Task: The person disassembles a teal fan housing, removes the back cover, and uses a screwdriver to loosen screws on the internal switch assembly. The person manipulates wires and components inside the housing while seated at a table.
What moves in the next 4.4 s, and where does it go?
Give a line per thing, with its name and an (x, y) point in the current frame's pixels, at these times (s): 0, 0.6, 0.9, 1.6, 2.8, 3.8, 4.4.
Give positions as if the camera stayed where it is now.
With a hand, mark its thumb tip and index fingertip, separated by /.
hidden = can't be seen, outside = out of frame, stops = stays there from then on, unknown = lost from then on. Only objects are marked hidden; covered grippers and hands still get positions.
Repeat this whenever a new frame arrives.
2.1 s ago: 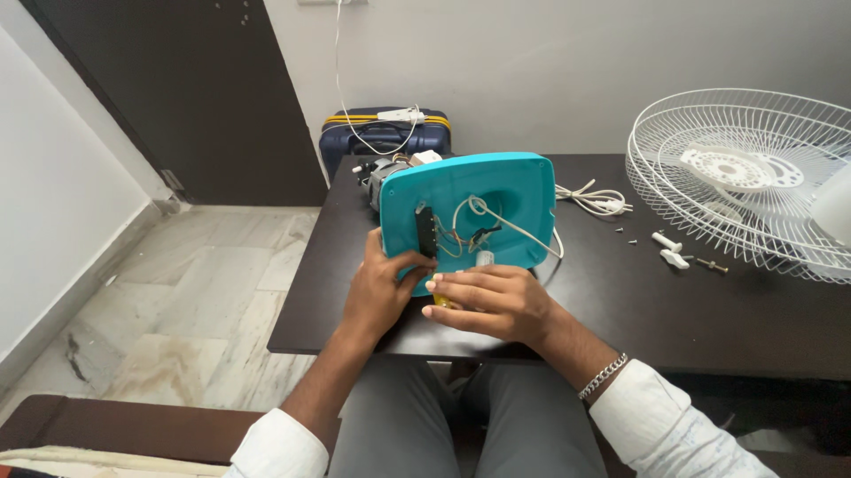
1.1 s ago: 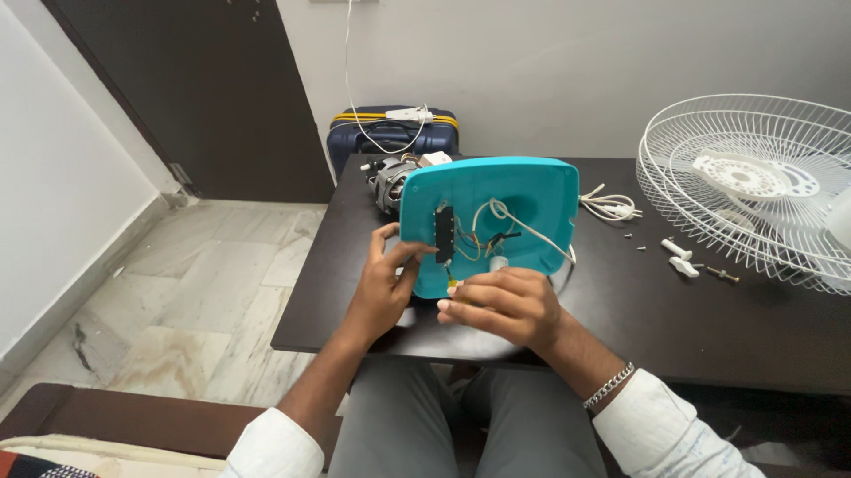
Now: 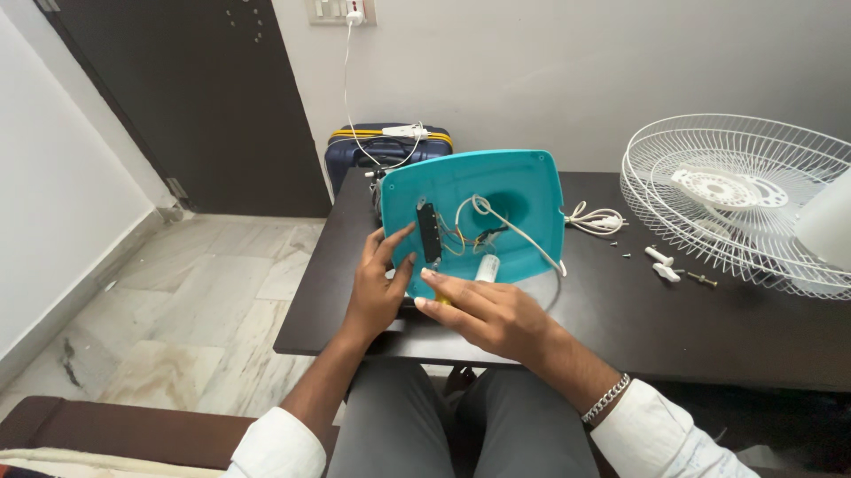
left hand: (411, 256)/(412, 224) (420, 267)/(397, 213) stops
right hand: (442, 310)/(422, 298) (457, 316)/(459, 302) (448, 312)/(463, 297) (452, 314)/(455, 299) (440, 304)/(430, 279) (443, 295)/(446, 280) (453, 296)/(452, 284)

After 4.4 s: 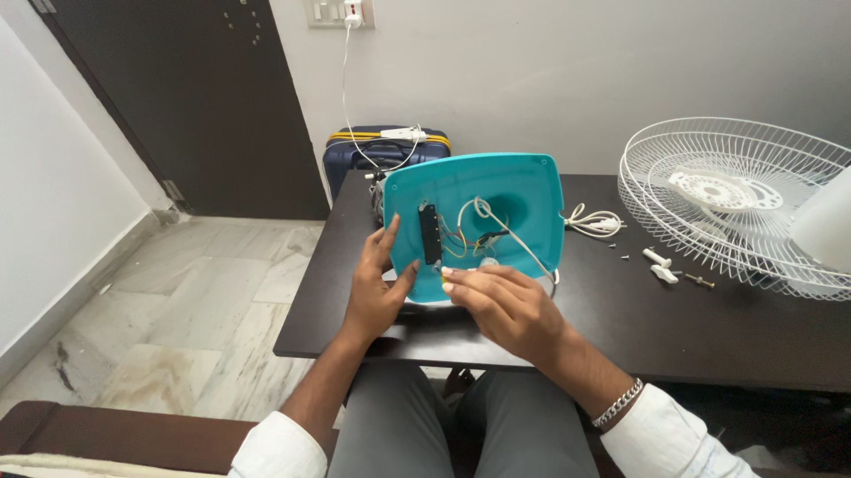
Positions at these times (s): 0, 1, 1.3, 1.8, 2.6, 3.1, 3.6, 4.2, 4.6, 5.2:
yellow-handled screwdriver: (447, 283) (455, 283) (453, 281) (442, 289) (446, 300) (445, 292) (447, 290) (444, 297) (453, 295) (452, 294)
right hand: (454, 295)/(453, 283) (457, 302)/(465, 280) (456, 308)/(457, 287) (441, 319)/(425, 303) (447, 322)/(427, 315) (448, 313)/(437, 296) (446, 319)/(447, 299) (461, 324)/(446, 309) (469, 325)/(455, 307) (468, 323)/(455, 306)

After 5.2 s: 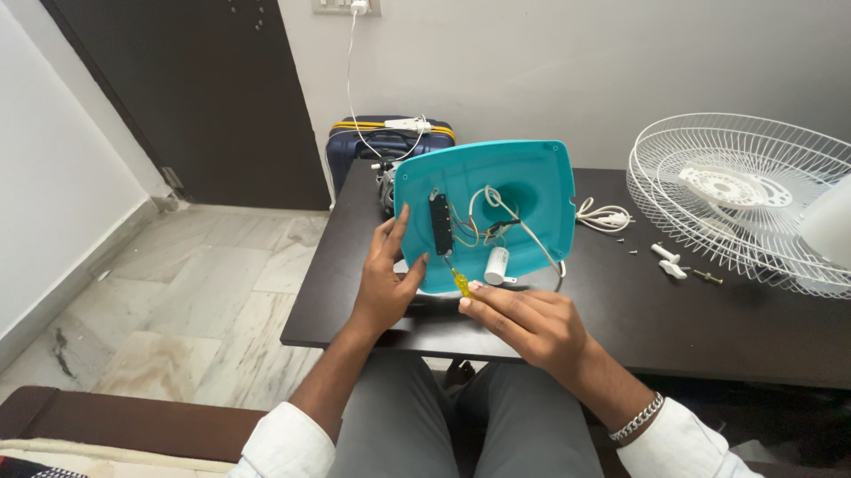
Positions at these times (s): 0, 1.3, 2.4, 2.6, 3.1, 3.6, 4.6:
left hand: (426, 258)/(407, 203) (423, 257)/(411, 206) (417, 257)/(406, 205) (420, 253)/(408, 201) (432, 266)/(427, 222) (441, 276)/(442, 260) (443, 275)/(436, 258)
right hand: (478, 314)/(467, 296) (456, 297)/(444, 278) (463, 298)/(453, 275) (461, 302)/(456, 282) (457, 311)/(457, 290) (452, 318)/(449, 295) (445, 330)/(448, 311)

